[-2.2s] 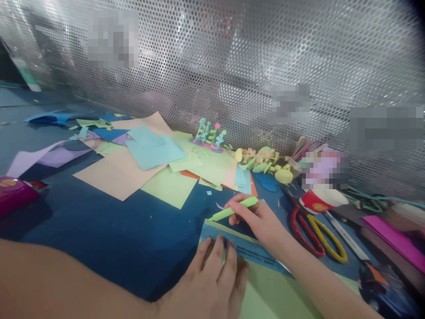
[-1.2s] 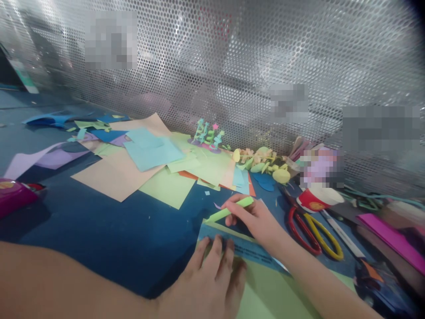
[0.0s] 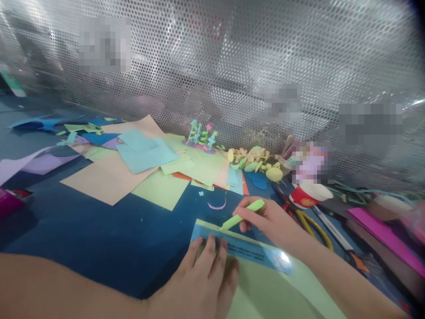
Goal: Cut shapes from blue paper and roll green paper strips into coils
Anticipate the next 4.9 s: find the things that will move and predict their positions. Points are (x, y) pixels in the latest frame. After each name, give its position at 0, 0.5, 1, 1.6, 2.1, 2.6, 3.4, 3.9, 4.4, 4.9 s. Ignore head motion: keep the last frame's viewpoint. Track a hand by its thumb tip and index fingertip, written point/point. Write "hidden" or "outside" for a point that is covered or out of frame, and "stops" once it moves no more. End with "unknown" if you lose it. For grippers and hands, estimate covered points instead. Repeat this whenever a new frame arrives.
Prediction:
light green pen: (243, 214) (268, 223) (289, 230) (316, 230) (321, 264) (301, 257) (303, 232) (276, 223) (244, 225) (244, 224)
blue cartoon ruler: (242, 248) (242, 248) (242, 248) (244, 249) (246, 289) (261, 296) (269, 279) (267, 270) (263, 268) (262, 267)
large light green paper sheet: (262, 289) (262, 289) (262, 289) (262, 289) (262, 289) (248, 303) (235, 302) (235, 298) stops
left hand: (225, 287)/(236, 263) (227, 290)/(241, 265) (227, 297)/(243, 270) outside/(247, 268) unknown
right hand: (234, 209)/(238, 218) (259, 216)/(262, 225) (281, 223)/(282, 234) (313, 216)/(303, 225) (307, 275)/(302, 267) (291, 272)/(284, 267) (298, 231)/(290, 231) (274, 207)/(260, 229) (238, 214)/(230, 227) (237, 213)/(229, 228)

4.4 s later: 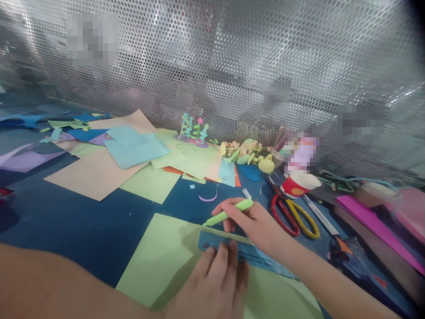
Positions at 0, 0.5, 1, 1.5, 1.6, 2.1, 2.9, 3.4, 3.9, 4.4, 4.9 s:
light green pen: (228, 214) (228, 213) (228, 215) (229, 215) (229, 215) (239, 218) (272, 208) (265, 215) (251, 217) (275, 198) (286, 195)
blue cartoon ruler: (248, 254) (247, 254) (248, 254) (250, 255) (250, 255) (250, 255) (253, 263) (251, 251) (250, 252) (252, 254) (253, 254)
left hand: (236, 288)/(245, 261) (236, 289)/(245, 264) (236, 288)/(245, 265) (239, 288)/(245, 263) (238, 288)/(245, 263) (241, 290)/(247, 264) (239, 297)/(254, 275) (236, 294)/(257, 271) (241, 295)/(259, 274) (241, 296)/(262, 277) (241, 298)/(259, 277)
right hand: (222, 204)/(215, 217) (221, 203)/(215, 218) (221, 203)/(216, 220) (222, 205)/(217, 221) (222, 205)/(217, 221) (231, 207)/(225, 225) (272, 195)/(260, 204) (265, 202)/(252, 213) (251, 204)/(247, 215) (277, 188)/(270, 196) (288, 186)/(280, 194)

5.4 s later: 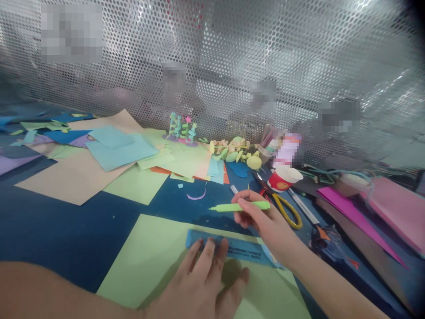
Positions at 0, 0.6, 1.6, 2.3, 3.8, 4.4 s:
light green pen: (240, 206) (245, 203) (238, 207) (226, 212) (224, 216) (251, 221)
blue cartoon ruler: (236, 248) (251, 254) (243, 250) (241, 248) stops
left hand: (221, 292)/(246, 273) (225, 292)/(240, 272) (219, 283)/(231, 259) (220, 291)/(238, 266) (220, 290)/(237, 267) (226, 289)/(242, 270)
right hand: (239, 197)/(236, 206) (245, 193)/(241, 200) (237, 196)/(236, 208) (222, 200)/(226, 214) (219, 206)/(225, 218) (243, 213)/(254, 225)

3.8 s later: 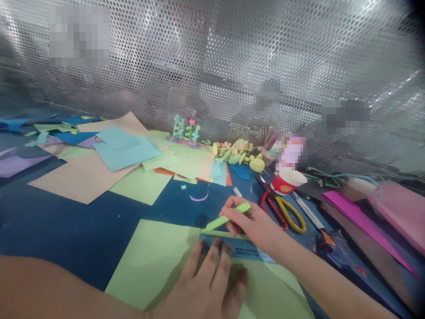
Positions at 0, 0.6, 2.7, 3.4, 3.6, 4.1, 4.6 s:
light green pen: (226, 218) (258, 224) (301, 282) (379, 188) (340, 194) (259, 206) (259, 201)
blue cartoon ruler: (244, 249) (244, 249) (266, 299) (317, 219) (324, 218) stops
small translucent pen cap: (237, 191) (237, 191) (237, 191) (237, 191) (237, 191) (234, 173) (237, 178)
left hand: (222, 291)/(240, 269) (228, 291)/(244, 272) outside/(249, 284) (193, 241)/(208, 212) (219, 206)/(224, 199) (239, 174)/(240, 172) (243, 172)/(240, 175)
right hand: (222, 207)/(227, 219) (245, 216)/(257, 227) (288, 303)/(283, 290) (327, 186)/(346, 185) (299, 181)/(292, 183) (251, 214)/(243, 217) (250, 214)/(243, 219)

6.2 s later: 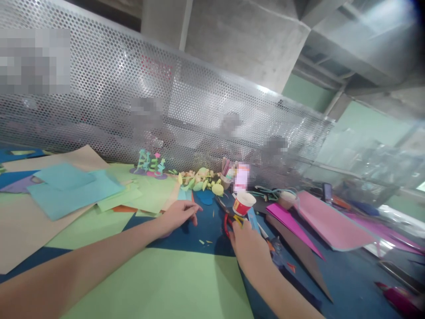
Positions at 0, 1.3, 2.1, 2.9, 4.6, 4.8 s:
large light green paper sheet: (163, 292) (163, 292) (140, 312) (157, 261) (156, 283) (157, 282)
red and white paper cup: (244, 204) (227, 191) stops
left hand: (201, 206)/(203, 212) (201, 210)/(202, 218) (142, 260)/(158, 242) (164, 237)/(173, 211) (138, 215)/(139, 219) (136, 221)/(136, 224)
right hand: (235, 232)/(234, 230) (228, 192)/(231, 191) (178, 269)/(180, 258) (199, 215)/(195, 213) (213, 219)/(209, 219) (212, 221)/(208, 222)

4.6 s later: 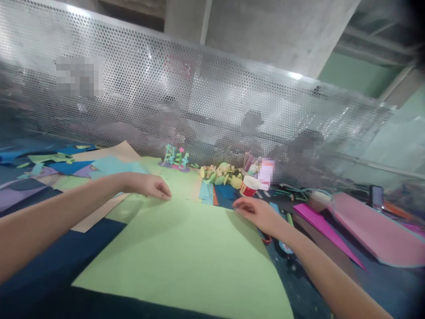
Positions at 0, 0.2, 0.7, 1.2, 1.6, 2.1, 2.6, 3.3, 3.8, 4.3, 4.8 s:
large light green paper sheet: (191, 253) (192, 254) (189, 248) (189, 243) (190, 241) (191, 238) stops
left hand: (172, 199)/(171, 203) (170, 204)/(169, 207) (183, 215)/(183, 209) (189, 297)/(190, 286) (190, 281)/(187, 289) (192, 267)/(193, 277) (193, 270)/(194, 277) (184, 277)/(211, 284) (184, 273)/(214, 282) (184, 270)/(213, 281) (183, 274)/(213, 283)
right hand: (238, 209)/(233, 209) (236, 211)/(232, 212) (217, 266)/(220, 252) (213, 285)/(211, 285) (222, 287)/(223, 288) (237, 280)/(247, 287) (237, 276)/(251, 281) (238, 279)/(250, 282) (237, 280)/(248, 282) (238, 282)/(251, 282) (237, 285)/(252, 283)

